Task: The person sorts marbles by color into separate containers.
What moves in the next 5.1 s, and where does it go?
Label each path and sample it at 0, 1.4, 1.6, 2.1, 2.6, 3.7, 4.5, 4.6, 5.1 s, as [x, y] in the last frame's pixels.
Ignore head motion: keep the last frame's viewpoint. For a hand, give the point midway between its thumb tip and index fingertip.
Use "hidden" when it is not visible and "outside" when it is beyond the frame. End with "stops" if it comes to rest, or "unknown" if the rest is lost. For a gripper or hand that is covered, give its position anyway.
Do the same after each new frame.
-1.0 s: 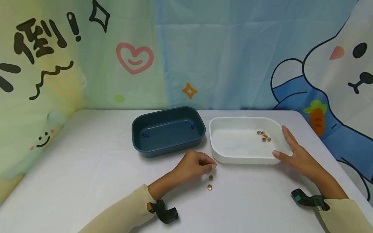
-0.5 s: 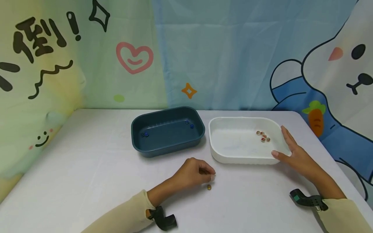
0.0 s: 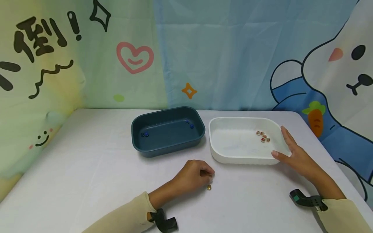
amber glass marble: hidden hidden hidden hidden hidden hidden [228, 133] [229, 142] [252, 133]
left hand: [216, 175] [216, 169] [217, 168] [220, 160] [226, 148] [228, 131] [231, 128] [230, 128] [228, 130]

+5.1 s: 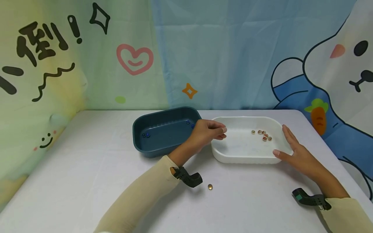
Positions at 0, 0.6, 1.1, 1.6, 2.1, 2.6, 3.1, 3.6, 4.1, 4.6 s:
left hand: [229, 130] [223, 140] [222, 154] [219, 164] [216, 175] [216, 181] [217, 184] [217, 186] [217, 184] [217, 179]

